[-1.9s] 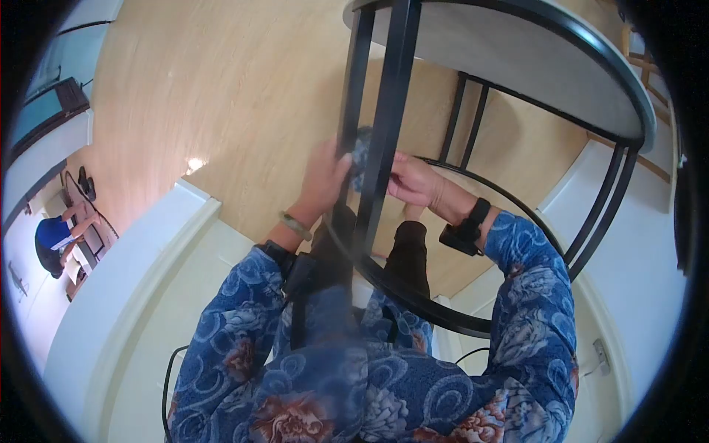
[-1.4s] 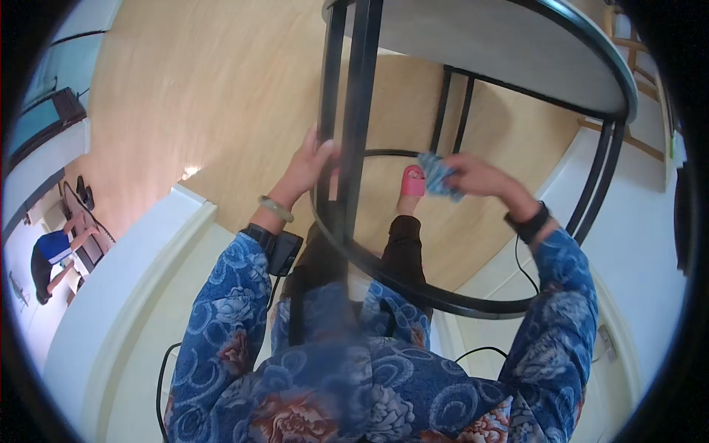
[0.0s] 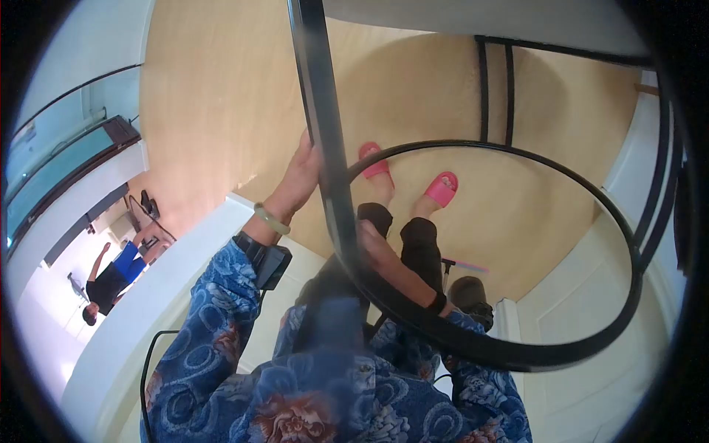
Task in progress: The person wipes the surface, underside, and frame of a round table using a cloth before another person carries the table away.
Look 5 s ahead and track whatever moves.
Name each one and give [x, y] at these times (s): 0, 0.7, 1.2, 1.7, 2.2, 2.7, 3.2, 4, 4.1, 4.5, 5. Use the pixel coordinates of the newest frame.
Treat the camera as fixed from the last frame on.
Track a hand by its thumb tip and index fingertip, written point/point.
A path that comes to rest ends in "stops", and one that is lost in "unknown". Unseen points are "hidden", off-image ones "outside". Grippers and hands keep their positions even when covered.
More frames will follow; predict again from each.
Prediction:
round table with black metal frame: [465, 28] [452, 47] [445, 50] [432, 28] [505, 55] [587, 116] [587, 136] [538, 73] [534, 72] [535, 76] [543, 64]
blue-grey cleaning cloth: [469, 301] [354, 182] [355, 186] [408, 161] [406, 168] [404, 180] [412, 135] [517, 146] [522, 148] [470, 132] [521, 60]
left hand: [328, 144]/[324, 123] [338, 161]/[335, 133] [324, 163]/[329, 142] [350, 190]/[346, 153] [407, 184]/[418, 170] [448, 159]/[449, 164] [565, 171]/[550, 196] [494, 108]/[487, 130] [489, 106]/[481, 125] [477, 100]/[467, 119] [460, 101]/[466, 115]
right hand: [356, 249]/[350, 226] [356, 197]/[348, 178] [357, 194]/[344, 187] [393, 180]/[390, 166] [396, 189]/[390, 179] [381, 194]/[380, 183] [405, 146]/[404, 140] [517, 156]/[522, 149] [520, 156]/[526, 149] [481, 135]/[482, 125] [511, 68]/[516, 56]

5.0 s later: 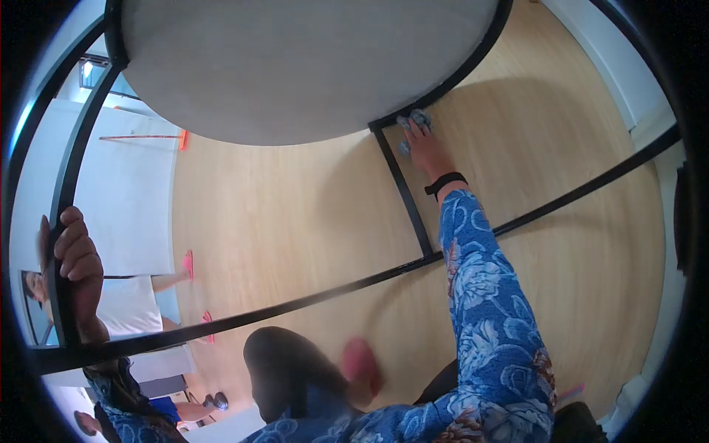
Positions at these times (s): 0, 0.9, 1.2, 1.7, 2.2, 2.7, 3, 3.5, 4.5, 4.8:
round table with black metal frame: [305, 89] [293, 94] [297, 88] [313, 94] [349, 89] [386, 131] [364, 89] [320, 66] [313, 136] [290, 146]
blue-grey cleaning cloth: [414, 125] [381, 128] [407, 193] [480, 55] [451, 108] [502, 105] [534, 30] outside outside outside
left hand: [52, 217]/[62, 223] [56, 226]/[71, 223] [58, 231]/[72, 226] [64, 263]/[79, 244] unknown
right hand: [414, 144]/[407, 127] [378, 135]/[376, 127] [411, 207]/[407, 199] [466, 65]/[472, 63] [422, 117]/[426, 119] [508, 117]/[509, 107] [543, 40]/[543, 30] outside unknown

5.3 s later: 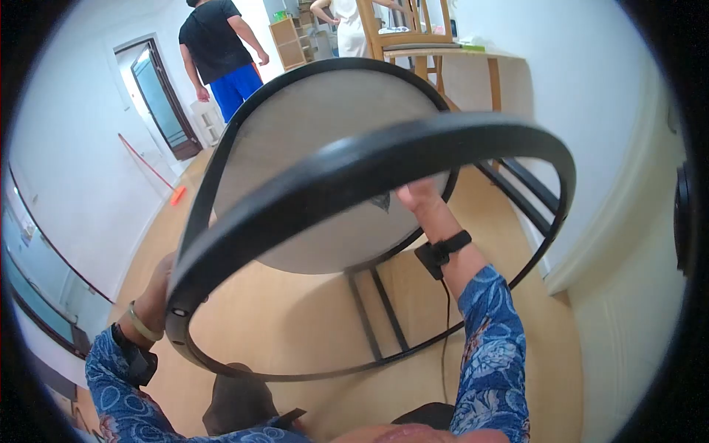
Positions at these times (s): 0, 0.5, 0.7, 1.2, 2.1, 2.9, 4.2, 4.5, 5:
round table with black metal frame: [338, 199] [343, 156] [329, 146] [314, 138] [334, 125] [281, 154] [302, 98] [279, 96] [276, 83]
blue-grey cleaning cloth: [382, 200] [498, 223] [577, 279] [450, 61] [395, 107] [269, 157] [655, 107] [481, 330] [445, 276]
left hand: [193, 258]/[206, 260] [219, 246]/[219, 259] [219, 252]/[222, 260] [219, 265]/[227, 271] [221, 253]/[224, 259] [257, 299]/[251, 302] [228, 232]/[245, 244] [214, 227]/[239, 236] [88, 365]/[89, 372]
right hand: [406, 148]/[395, 142] [512, 208]/[498, 203] [599, 265]/[593, 252] [468, 45]/[455, 45] [405, 94]/[398, 95] [283, 132]/[270, 135] unknown

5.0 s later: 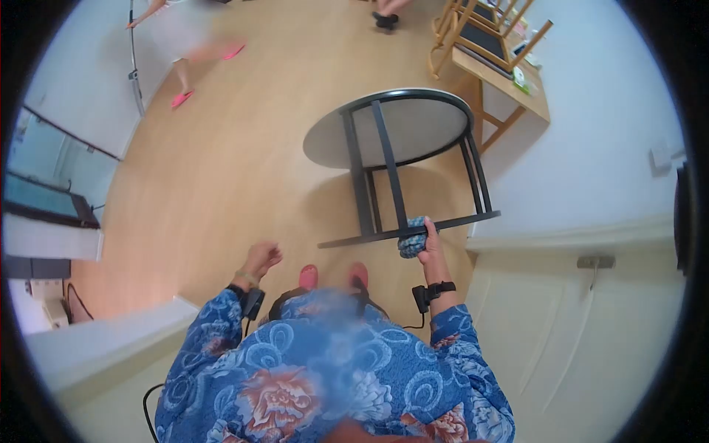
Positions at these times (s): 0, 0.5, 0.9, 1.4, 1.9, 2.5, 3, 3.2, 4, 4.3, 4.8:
round table with black metal frame: [397, 150] [401, 161] [396, 164] [398, 161] [396, 178] [406, 196] [399, 179] [403, 177] [420, 166] [426, 165] [436, 162]
blue-grey cleaning cloth: [413, 238] [416, 244] [420, 246] [429, 246] [440, 246] [420, 236] [407, 225] [405, 211] [405, 200] [409, 206] [411, 209]
left hand: [274, 243]/[275, 247] [228, 347]/[234, 348] [233, 330]/[238, 332] [232, 332]/[236, 331] [237, 347]/[240, 347] [237, 358]/[240, 358] [237, 355]/[239, 355] [236, 358]/[239, 357] [232, 359]/[235, 358] [232, 352]/[235, 351] [227, 342]/[231, 342]
right hand: [426, 217]/[421, 221] [427, 222]/[420, 225] [434, 224]/[427, 231] [447, 224]/[438, 226] [457, 220]/[440, 221] [449, 218]/[432, 213] [438, 206]/[417, 207] [425, 192]/[416, 190] [438, 189]/[414, 181] [444, 189]/[419, 181] [441, 185]/[419, 184]

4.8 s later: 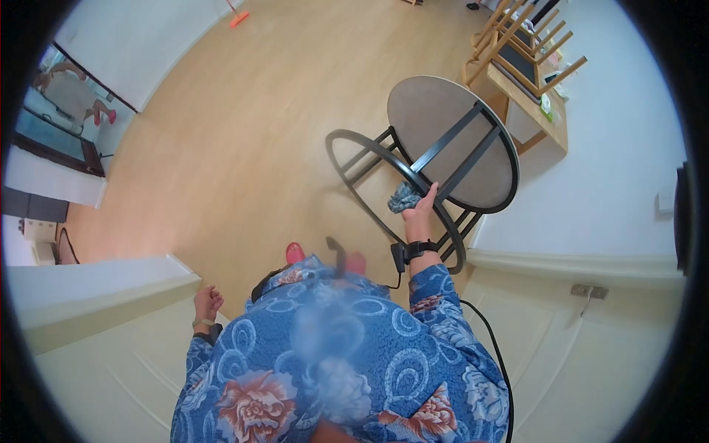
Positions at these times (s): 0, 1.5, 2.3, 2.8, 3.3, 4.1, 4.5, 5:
round table with black metal frame: [438, 161] [444, 154] [461, 146] [470, 127] [457, 107] [432, 99] [430, 96] [397, 90]
blue-grey cleaning cloth: [405, 198] [439, 243] [506, 251] [520, 210] [502, 180] [487, 144] [479, 141] [455, 140]
left hand: [210, 286]/[214, 287] [409, 184]/[403, 172] [429, 180]/[422, 163] [416, 143]/[398, 112] [416, 184]/[403, 179] [376, 169]/[366, 169] [369, 163]/[358, 165] [333, 159]/[322, 160]
right hand: [438, 182]/[418, 177] [442, 231]/[441, 229] [518, 233]/[511, 240] [523, 199]/[531, 187] [504, 164]/[513, 154] [486, 129]/[490, 119] [477, 126]/[483, 116] [453, 125]/[457, 108]

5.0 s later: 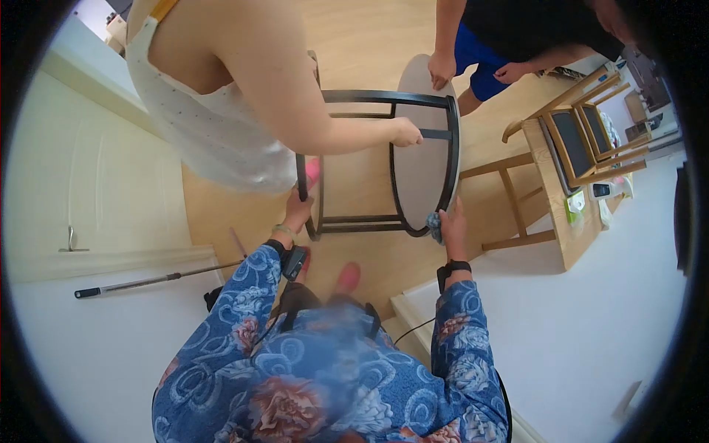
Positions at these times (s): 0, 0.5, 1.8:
round table with black metal frame: [404, 155] [404, 117] [290, 38]
blue-grey cleaning cloth: [435, 226] [437, 269] [453, 184]
left hand: [312, 194]/[306, 188] [313, 188]/[305, 176] [206, 263]/[207, 266]
right hand: [442, 211]/[458, 196] [450, 258]/[450, 255] [461, 194]/[463, 177]

